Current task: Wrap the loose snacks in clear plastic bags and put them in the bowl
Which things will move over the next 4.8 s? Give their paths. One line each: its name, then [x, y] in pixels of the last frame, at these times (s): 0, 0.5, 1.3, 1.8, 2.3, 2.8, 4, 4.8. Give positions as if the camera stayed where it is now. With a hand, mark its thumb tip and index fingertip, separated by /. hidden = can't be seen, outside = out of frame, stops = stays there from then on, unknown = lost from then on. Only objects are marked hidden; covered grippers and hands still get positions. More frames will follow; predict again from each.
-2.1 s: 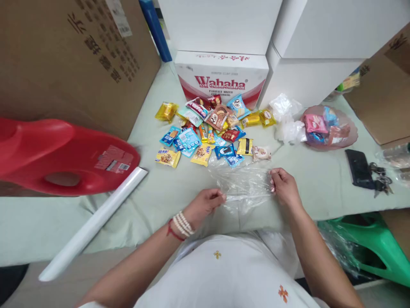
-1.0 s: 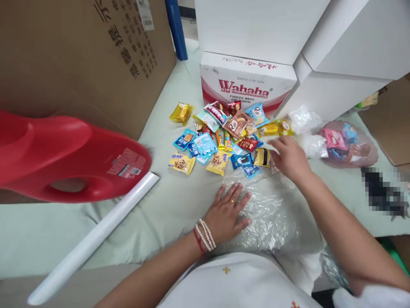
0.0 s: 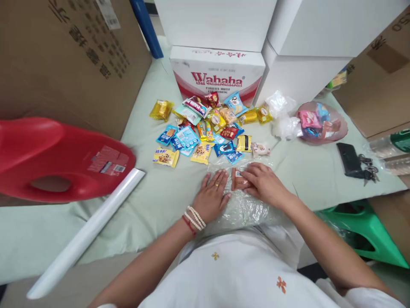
clear plastic bag: [243, 198] [245, 194] [239, 180] [244, 176] [240, 182] [249, 181] [256, 173] [316, 129]
brown snack packet: [242, 180] [243, 182] [243, 181] [245, 181] [243, 181] [245, 179] [255, 174] [316, 129]
left hand: [229, 194]/[229, 174] [220, 216]/[228, 194] [211, 169]/[210, 166] [235, 190]/[244, 183] [204, 184]/[211, 186] [239, 181]/[238, 187] [249, 191]/[247, 167] [249, 193]/[252, 176]
right hand: [245, 186]/[240, 173] [255, 202]/[249, 187] [267, 170]/[264, 170] [245, 158]/[240, 157] [254, 195]/[238, 190] [250, 192]/[237, 191] [255, 187]/[252, 173] [322, 119]/[322, 125]

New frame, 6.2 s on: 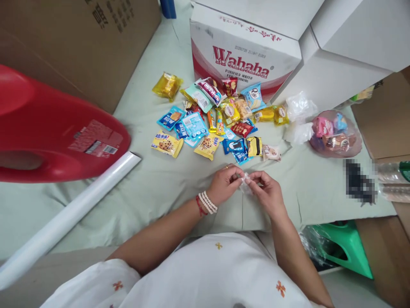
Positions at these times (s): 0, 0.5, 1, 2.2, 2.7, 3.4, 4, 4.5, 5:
clear plastic bag: [245, 182] [245, 174] [246, 172] [244, 170] [245, 194] [252, 193] [247, 195] [245, 194] [255, 197]
maroon and white snack packet: [209, 91] [209, 91] [209, 91] [209, 91] [209, 91] [209, 91] [210, 92] [248, 111] [246, 180]
left hand: [243, 179]/[243, 178] [233, 160]/[227, 161] [230, 173]/[235, 171] [232, 159]/[230, 167] [217, 187]/[219, 180] [226, 192]/[234, 185] [225, 192]/[232, 185] [224, 190]/[228, 176] [221, 210]/[234, 197]
right hand: [250, 180]/[252, 179] [265, 189]/[265, 189] [258, 172]/[255, 173] [247, 182]/[247, 179] [274, 192]/[271, 196] [260, 135]/[258, 138] [208, 102]/[213, 101] [249, 122]/[252, 109] [260, 205]/[259, 189]

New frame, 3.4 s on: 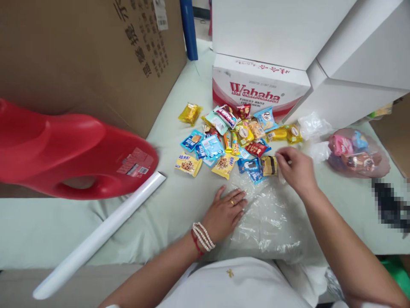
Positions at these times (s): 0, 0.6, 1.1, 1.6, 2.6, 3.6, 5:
clear plastic bag: [269, 214] [263, 215] [262, 214] [273, 219] [269, 200] [271, 195] [284, 199]
maroon and white snack packet: [226, 116] [226, 116] [262, 133] [262, 198] [262, 198] [262, 198] [270, 197]
left hand: [243, 212]/[250, 205] [242, 212]/[249, 204] [240, 209]/[244, 195] [238, 232]/[252, 218] [242, 190]/[242, 192] [241, 187]/[237, 176] [266, 195]/[268, 199]
right hand: [275, 155]/[273, 157] [225, 126]/[228, 124] [264, 145]/[267, 133] [279, 227]/[277, 210] [298, 204]/[294, 209] [297, 193]/[296, 190] [274, 218]/[266, 204]

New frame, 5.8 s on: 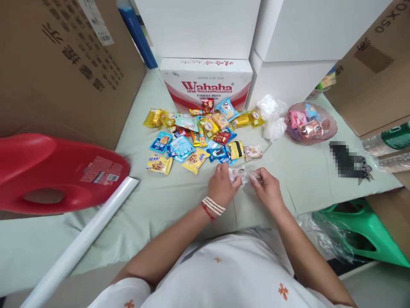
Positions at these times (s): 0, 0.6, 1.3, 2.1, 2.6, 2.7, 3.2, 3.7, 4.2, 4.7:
clear plastic bag: [241, 176] [256, 167] [266, 165] [257, 166] [250, 172] [246, 171] [243, 172] [250, 177] [279, 138] [296, 113]
maroon and white snack packet: [238, 176] [255, 170] [265, 165] [256, 164] [249, 169] [246, 169] [242, 172] [250, 178] [278, 139] [296, 113]
left hand: [236, 177]/[230, 171] [241, 191]/[245, 169] [256, 187]/[264, 192] [250, 172]/[250, 164] [256, 174]/[258, 168] [250, 173]/[253, 167] [247, 173]/[241, 164] [248, 180]/[246, 163] [251, 180]/[248, 172] [247, 188]/[248, 182]
right hand: [252, 177]/[250, 177] [284, 162]/[279, 160] [278, 154]/[284, 149] [261, 182]/[252, 177] [254, 183]/[250, 172] [252, 183]/[246, 172] [246, 185]/[247, 170] [259, 174]/[254, 169] unknown

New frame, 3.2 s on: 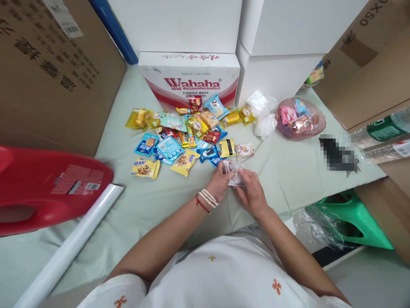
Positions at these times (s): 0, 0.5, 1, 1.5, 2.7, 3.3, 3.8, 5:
clear plastic bag: [233, 173] [241, 178] [268, 140] [288, 110] [296, 106] stops
maroon and white snack packet: [233, 173] [241, 178] [268, 140] [288, 110] [296, 106] stops
clear plastic bag: hidden hidden hidden hidden [269, 126] [233, 176] [237, 170] [239, 186]
left hand: [239, 173]/[232, 164] [240, 181]/[237, 163] [243, 180]/[240, 172] [240, 187]/[241, 182] [236, 178]/[238, 179] [232, 173]/[232, 177] [219, 163]/[219, 170] [232, 171]/[227, 171]
right hand: [238, 186]/[238, 170] [251, 174]/[246, 169] unknown

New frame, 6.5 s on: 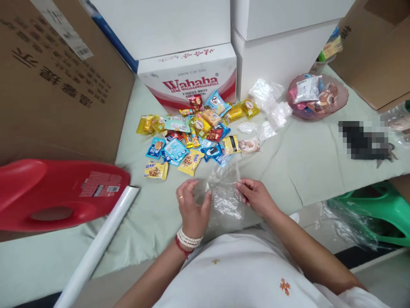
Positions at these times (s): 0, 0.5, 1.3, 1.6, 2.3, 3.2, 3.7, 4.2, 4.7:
clear plastic bag: [225, 193] [229, 184] [228, 179] [235, 180] [240, 182] [253, 184] [251, 181] [239, 182] [248, 190]
left hand: [212, 191]/[201, 186] [223, 176]/[221, 182] [211, 190]/[203, 170] [206, 193]/[214, 194] [209, 204]/[210, 209] [228, 190]/[231, 190] [236, 193]/[236, 184] [201, 164]/[198, 164] [227, 188]/[225, 177]
right hand: [235, 182]/[236, 190] [233, 182]/[228, 185] [250, 171]/[251, 175] [257, 169]/[258, 173] [270, 170]/[271, 173] [246, 198]/[235, 195] [248, 199]/[235, 194] [235, 210]/[225, 209] [224, 254]/[217, 256]

